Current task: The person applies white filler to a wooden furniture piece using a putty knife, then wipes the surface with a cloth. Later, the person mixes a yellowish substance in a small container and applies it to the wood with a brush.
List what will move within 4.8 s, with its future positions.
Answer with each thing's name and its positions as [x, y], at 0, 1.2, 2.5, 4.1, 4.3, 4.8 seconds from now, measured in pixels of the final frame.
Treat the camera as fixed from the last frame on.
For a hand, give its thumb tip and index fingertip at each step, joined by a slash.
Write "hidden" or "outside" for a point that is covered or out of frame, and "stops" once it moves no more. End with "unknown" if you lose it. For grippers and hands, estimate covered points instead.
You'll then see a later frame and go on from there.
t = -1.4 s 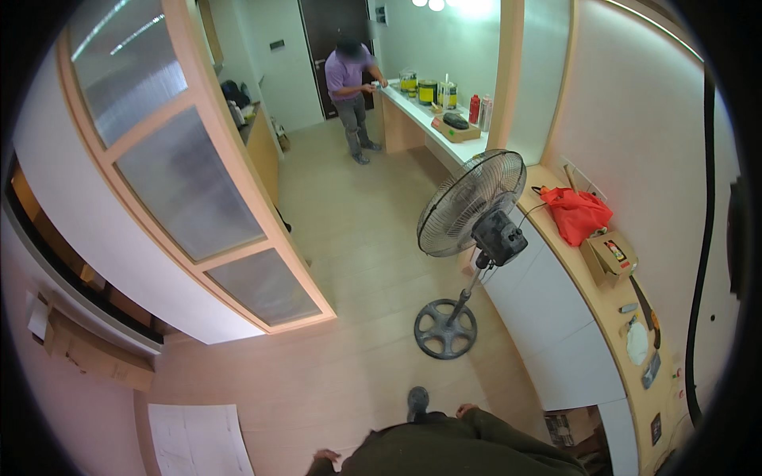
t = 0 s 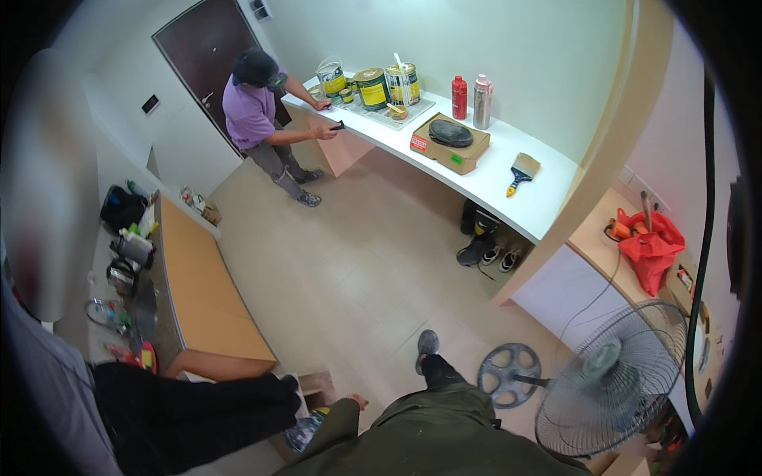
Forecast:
left hand: [366, 406]/[365, 406] [337, 252]/[331, 254] [357, 309]/[355, 310] [243, 270]/[246, 274] [236, 268]/[237, 273] [209, 243]/[209, 245]
right hand: [483, 405]/[485, 404] [451, 289]/[454, 291] [400, 222]/[404, 222] [274, 206]/[277, 206] [260, 195]/[262, 196] [224, 197]/[227, 197]

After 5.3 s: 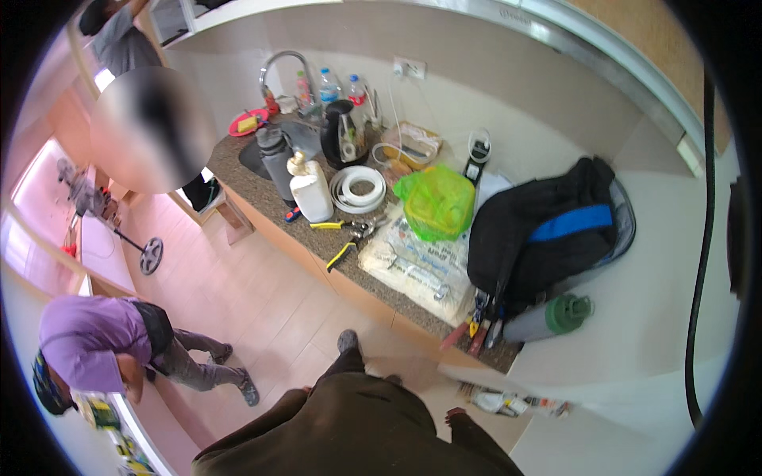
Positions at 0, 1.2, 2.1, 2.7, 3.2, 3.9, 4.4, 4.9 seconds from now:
thin black-handled paintbrush: [376, 106] hidden [387, 118] [383, 109] [387, 107] [381, 121] [397, 119] [402, 115]
left hand: [310, 400]/[313, 397] [257, 367]/[260, 367] [242, 326]/[243, 327] [231, 290]/[235, 290] [239, 309]/[239, 310] [242, 325]/[244, 322] [249, 330]/[253, 326] [264, 340]/[266, 338]
right hand: [445, 411]/[445, 413] [360, 335]/[362, 338] [388, 114]/[385, 107] [389, 99]/[389, 97] [395, 97]/[396, 95] [388, 112]/[386, 107] [405, 111]/[404, 108] [412, 107]/[414, 107]

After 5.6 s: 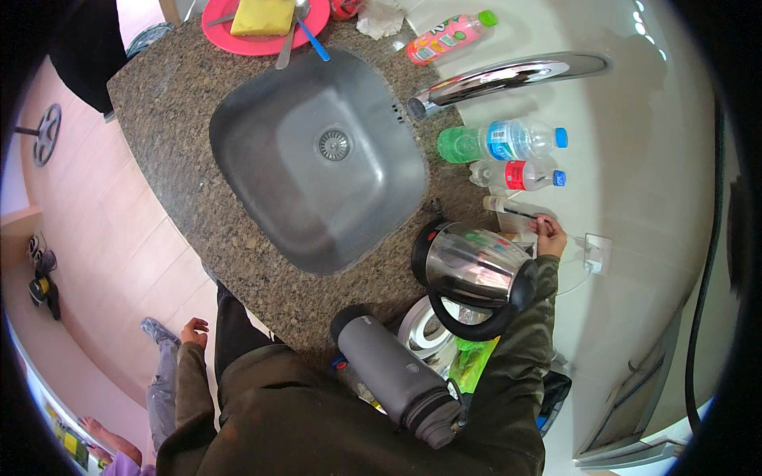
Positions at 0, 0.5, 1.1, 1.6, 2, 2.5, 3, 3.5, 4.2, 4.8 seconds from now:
thin black-handled paintbrush: [522, 214] [523, 212] [533, 211] [537, 212] [527, 213] [531, 210] [526, 211] stops
left hand: [199, 335]/[205, 325] [200, 343]/[204, 333] [198, 345]/[202, 333] [196, 343]/[202, 332] [195, 343]/[200, 332] [196, 344]/[201, 333] [196, 344]/[200, 333] [196, 347]/[201, 336] [197, 350]/[201, 338] [201, 355]/[206, 344]
right hand: [538, 218]/[538, 215] [540, 215]/[539, 211] [555, 213]/[552, 216] [561, 218]/[557, 219] [543, 215]/[540, 219] [548, 217]/[547, 216] [543, 214]/[540, 217] [541, 209]/[540, 214] stops

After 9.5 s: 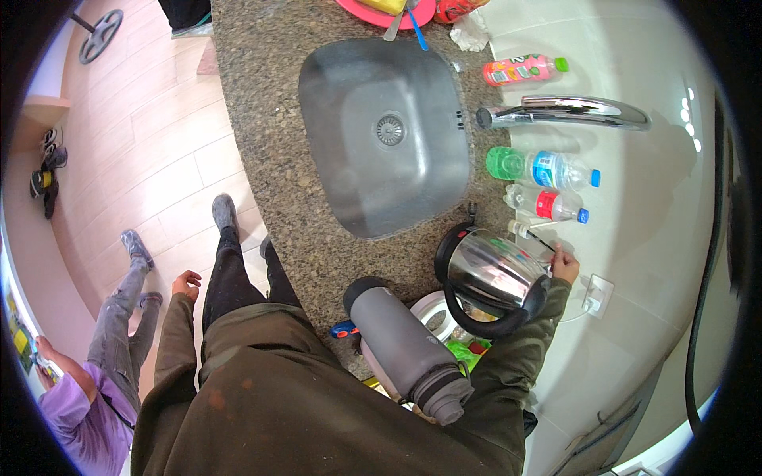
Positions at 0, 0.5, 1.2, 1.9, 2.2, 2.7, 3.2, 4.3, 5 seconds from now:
left hand: [190, 290]/[198, 280] [190, 288]/[198, 279] [190, 290]/[198, 280] [189, 292]/[198, 282] [190, 292]/[199, 283] [200, 287]/[205, 281] [199, 291]/[205, 283] stops
right hand: [556, 246]/[554, 254] [558, 249]/[557, 251] [571, 261]/[567, 264] [554, 244]/[552, 250] [551, 245]/[551, 248] [561, 239]/[559, 240] [559, 230]/[560, 232] [559, 228]/[561, 229] [566, 232]/[571, 233]

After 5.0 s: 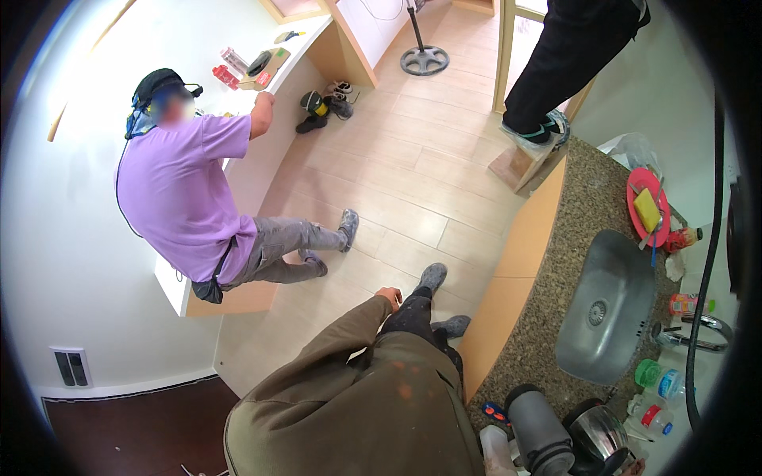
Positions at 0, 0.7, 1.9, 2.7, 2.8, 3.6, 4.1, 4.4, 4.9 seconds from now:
thin black-handled paintbrush: hidden hidden [651, 443] [645, 350] [613, 337] [673, 294] [662, 289] [677, 290] [671, 280]
left hand: [391, 304]/[398, 303] [389, 301]/[396, 301] [397, 283]/[402, 284] [416, 220]/[421, 221] [421, 213]/[426, 214] [391, 192]/[394, 192] [408, 194]/[412, 192] [424, 179]/[432, 181] [402, 192]/[406, 190]
right hand: [639, 457]/[640, 461] [642, 462]/[644, 464] [651, 462]/[649, 465] [637, 356]/[642, 360] [605, 347]/[608, 351] [665, 297]/[673, 296] [653, 299]/[660, 294] [662, 299]/[675, 295] [666, 292]/[669, 288]

